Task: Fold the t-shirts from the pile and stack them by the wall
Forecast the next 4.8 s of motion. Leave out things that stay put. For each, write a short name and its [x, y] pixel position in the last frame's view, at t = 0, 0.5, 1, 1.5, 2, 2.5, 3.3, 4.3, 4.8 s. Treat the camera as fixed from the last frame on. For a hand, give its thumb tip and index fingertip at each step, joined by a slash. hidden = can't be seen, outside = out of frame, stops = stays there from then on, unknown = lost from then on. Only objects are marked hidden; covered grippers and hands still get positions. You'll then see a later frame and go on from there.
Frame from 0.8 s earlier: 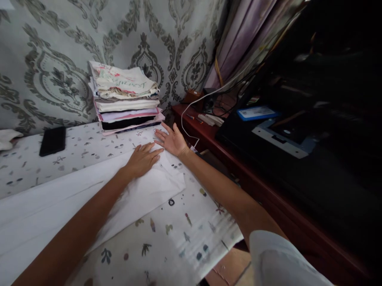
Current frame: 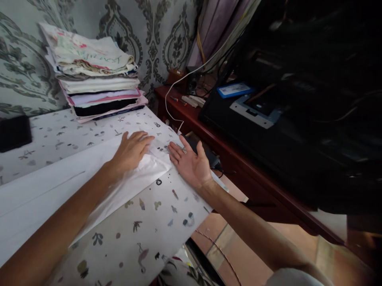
white t-shirt: [54, 195] [56, 192] [58, 193] [57, 200] [44, 212] [48, 209] [40, 207] [76, 200] [50, 212]
left hand: [149, 144]/[154, 140] [163, 163]/[161, 170] [166, 166]/[166, 167] [148, 179]/[144, 184] [134, 190]/[131, 197] [143, 194]/[143, 195] [127, 178]/[127, 159] [8, 244]/[16, 211] outside
right hand: [199, 138]/[180, 135] [197, 138]/[178, 134] [168, 170]/[167, 169] [170, 172]/[175, 174] [165, 173]/[171, 176] [169, 175]/[175, 175] [159, 171]/[159, 173] [115, 186]/[103, 170] [137, 162]/[131, 152]

